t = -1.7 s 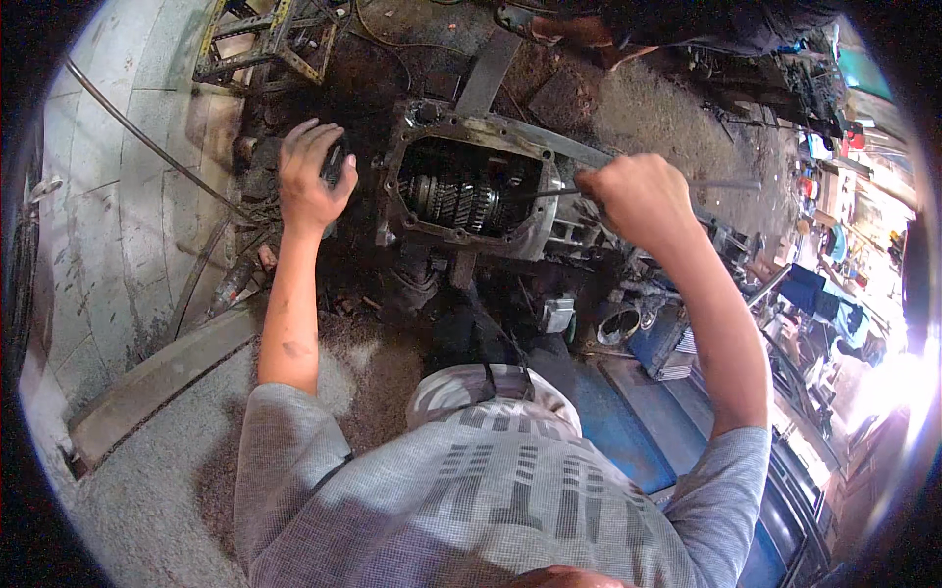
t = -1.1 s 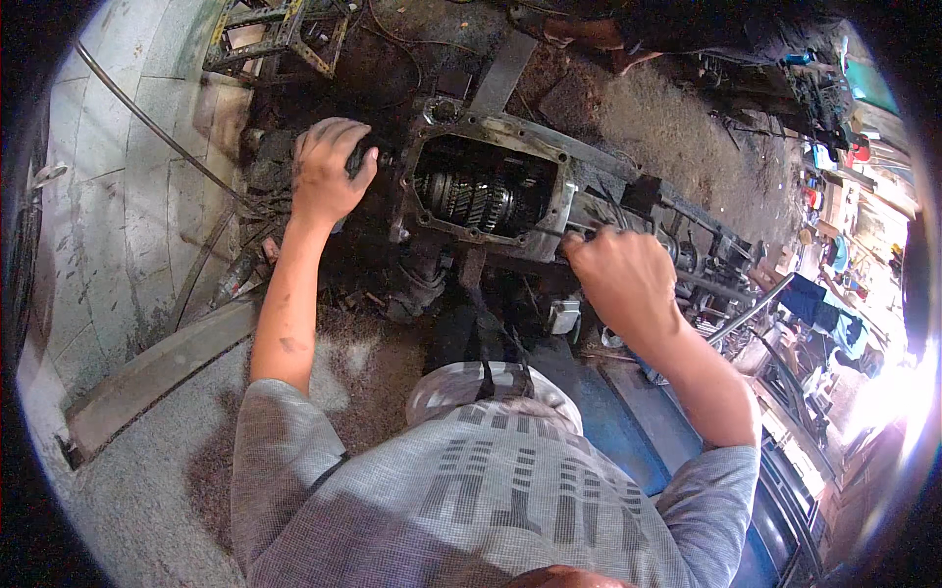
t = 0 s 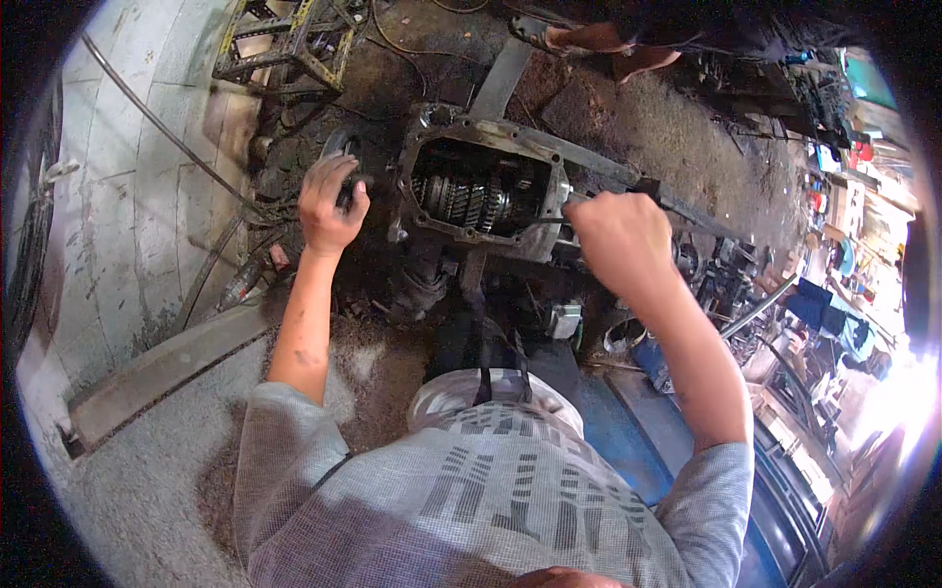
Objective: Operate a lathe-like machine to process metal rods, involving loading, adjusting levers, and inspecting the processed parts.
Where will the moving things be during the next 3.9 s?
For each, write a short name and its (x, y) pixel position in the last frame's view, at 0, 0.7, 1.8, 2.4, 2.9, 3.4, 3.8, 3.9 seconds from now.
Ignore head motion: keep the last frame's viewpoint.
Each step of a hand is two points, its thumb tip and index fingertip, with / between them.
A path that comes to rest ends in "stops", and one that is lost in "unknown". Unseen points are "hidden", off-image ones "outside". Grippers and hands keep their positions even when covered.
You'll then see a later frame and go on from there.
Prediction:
thin metal gear lever: (630, 223) (631, 244) (637, 256) (639, 225) (648, 221) (625, 344) (618, 350) (619, 349)
left hand: (360, 179)/(352, 160) (353, 142)/(350, 125) (353, 151)/(347, 130) (375, 119)/(369, 87) (382, 93)/(371, 62) (419, 125)/(418, 109) (598, 309)/(607, 290) (600, 310)/(609, 294)
right hand: (595, 226)/(594, 228) (607, 240)/(598, 235) (608, 250)/(603, 245) (605, 220)/(600, 220) (613, 212)/(605, 206) (615, 347)/(616, 332) (603, 337)/(600, 327) (604, 335)/(600, 326)

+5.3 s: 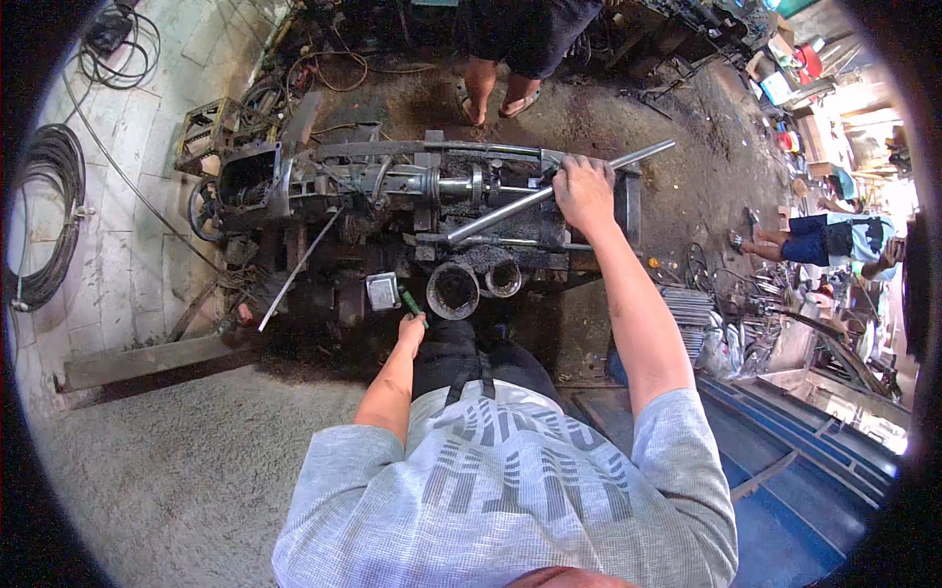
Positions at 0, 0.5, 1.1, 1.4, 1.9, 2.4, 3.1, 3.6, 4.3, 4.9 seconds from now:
left hand: (422, 310)/(422, 316) (416, 306)/(409, 311) (415, 303)/(391, 308) (423, 301)/(402, 298) (421, 297)/(397, 295) (418, 299)/(403, 299) (423, 296)/(428, 311) (419, 299)/(426, 310) (419, 300)/(409, 298) (423, 307)/(409, 307)
right hand: (561, 174)/(566, 163) (551, 172)/(553, 165) (543, 172)/(549, 176) (544, 171)/(553, 176) (544, 171)/(554, 175) (545, 169)/(556, 177) (551, 168)/(559, 175) (554, 168)/(564, 175) stops

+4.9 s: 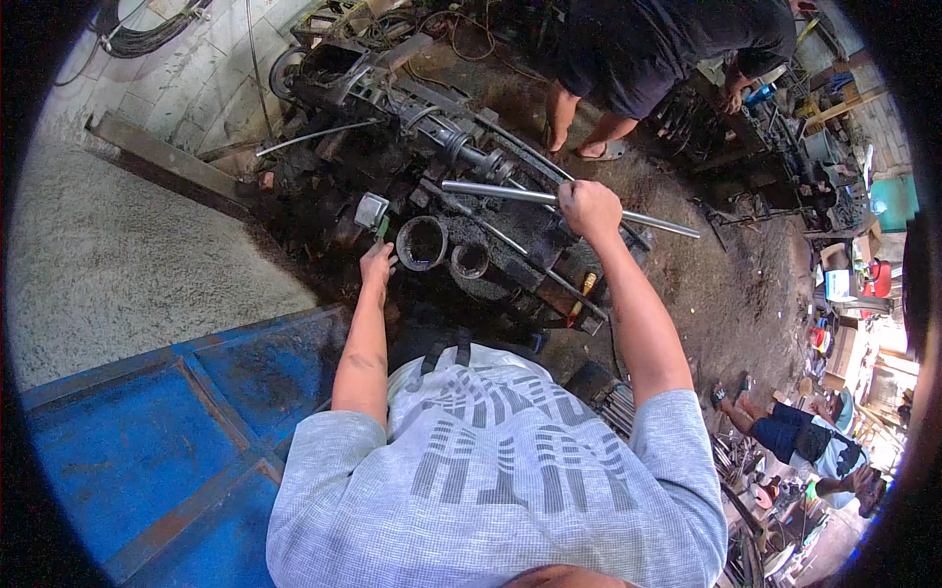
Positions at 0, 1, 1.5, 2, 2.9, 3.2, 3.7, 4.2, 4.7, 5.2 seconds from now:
long steel T-handle bar: (575, 203) (577, 203) (580, 205) (581, 207) (582, 217) (580, 217) (582, 215) stops
right hand: (565, 184)/(576, 201) (567, 187)/(579, 202) (570, 193)/(580, 205) (572, 192)/(584, 207) (575, 201)/(583, 215) stops

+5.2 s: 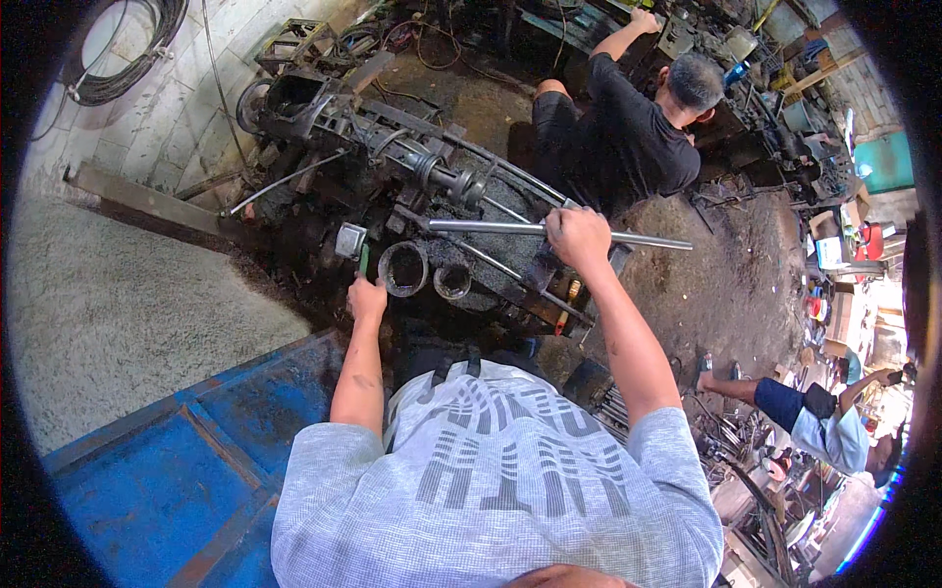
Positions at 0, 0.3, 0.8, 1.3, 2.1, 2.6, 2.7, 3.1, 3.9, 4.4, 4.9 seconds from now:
long steel T-handle bar: (565, 231) (564, 233) (578, 234) (594, 254) (598, 267) (611, 259) (609, 268) (626, 262) (615, 263) (612, 266) (633, 266)
short steel rod: (512, 215) (512, 215) (512, 215) (512, 215) (512, 215) (512, 215) (512, 215) (512, 215) (612, 294) (647, 350) (689, 329)
left hand: (379, 281)/(359, 275) (377, 297)/(356, 283) (388, 258)/(379, 239) (527, 261)/(508, 250) (528, 299)/(513, 290) (523, 346)/(518, 334) (503, 336)/(499, 324) (571, 278)/(586, 246) (647, 292)/(648, 269) (605, 334)/(607, 295) (613, 258)/(623, 245)
right hand: (554, 216)/(561, 225) (552, 215)/(560, 223) (598, 221)/(610, 240) (637, 243)/(643, 258) (659, 239)/(665, 245) (544, 265)/(557, 265) (539, 342)/(558, 335) (614, 320)/(617, 314) (621, 325)/(621, 314) (638, 390)/(635, 388) (655, 391)/(651, 387)

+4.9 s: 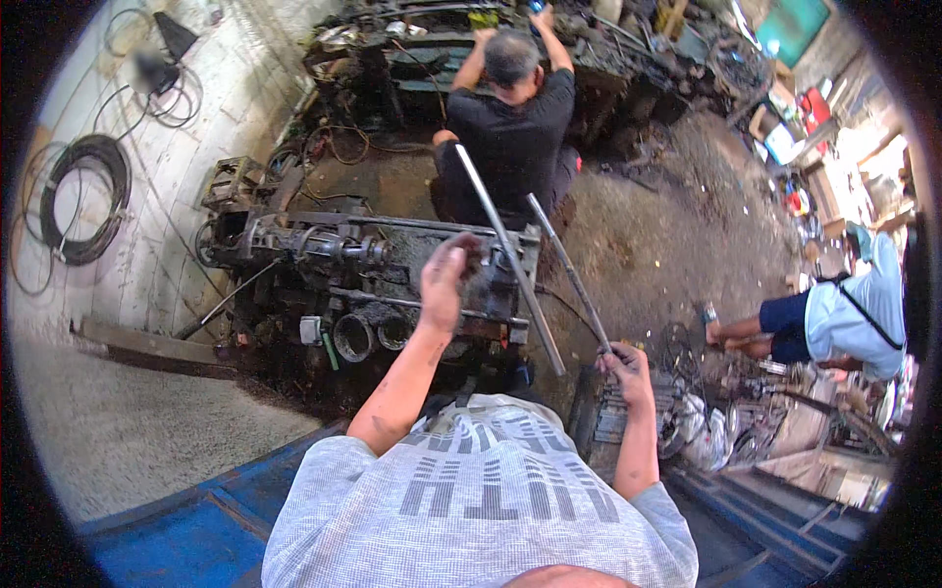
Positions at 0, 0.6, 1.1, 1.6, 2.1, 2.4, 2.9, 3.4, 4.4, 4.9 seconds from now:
short steel rod: (574, 279) (406, 246) (393, 244) (383, 254) (458, 307) (484, 313) (590, 287) (551, 311) (489, 274) (487, 279)
left hand: (461, 252)/(473, 238) (401, 292)/(404, 276) (381, 280)/(389, 261) (374, 249)/(384, 240) (454, 321)/(458, 304) (480, 329)/(489, 319) (457, 267)/(457, 258) (475, 283)/(474, 290) (435, 271)/(433, 272) (425, 266)/(428, 266)
right hand: (602, 357)/(599, 356) (444, 340)/(443, 328) (439, 354)/(436, 335) (424, 353)/(419, 330) (467, 324)/(458, 298) (508, 326)/(504, 303) (603, 316)/(608, 302) (573, 329)/(568, 322) (546, 259)/(534, 242) (518, 227)/(503, 218)

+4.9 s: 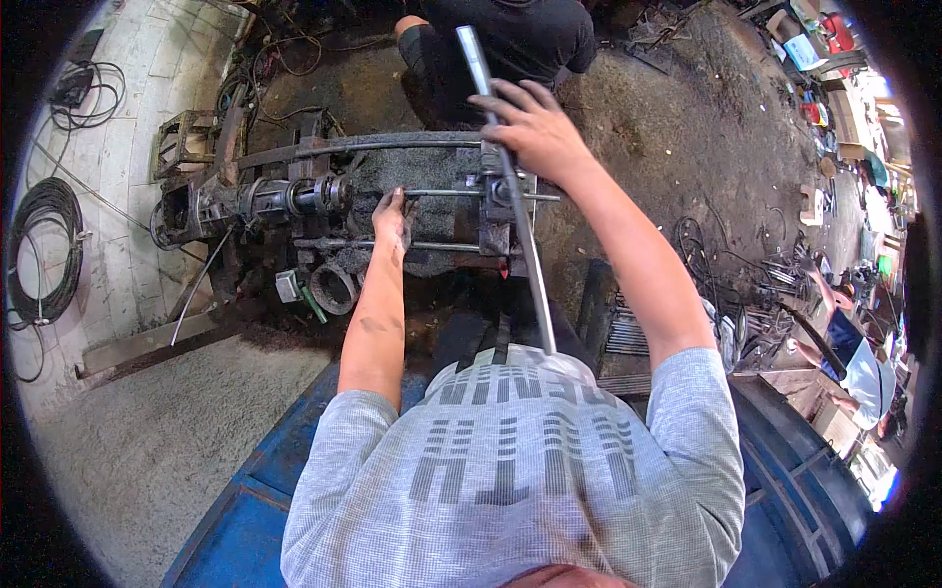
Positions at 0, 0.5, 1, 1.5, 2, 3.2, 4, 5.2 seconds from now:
long steel T-handle bar: (514, 188) (481, 179) (477, 194) (460, 205) (464, 189) (463, 181) (431, 213) (247, 239)
short steel rod: (474, 193) (477, 185) (478, 185) (451, 197) (451, 197) (451, 197) hidden hidden
left hand: (397, 189)/(401, 187) (406, 182)/(410, 181) (406, 174)/(412, 172) (420, 276)/(399, 245) (404, 246)/(395, 240) (387, 159)/(386, 162) (382, 236)/(357, 208) (216, 295)/(211, 287)
right hand: (508, 141)/(485, 132) (520, 346)/(523, 335) (529, 338)/(532, 326) (547, 232)/(553, 217) (532, 118)/(552, 111) (565, 166)/(591, 186) (428, 193)/(417, 162) (203, 257)/(203, 257)

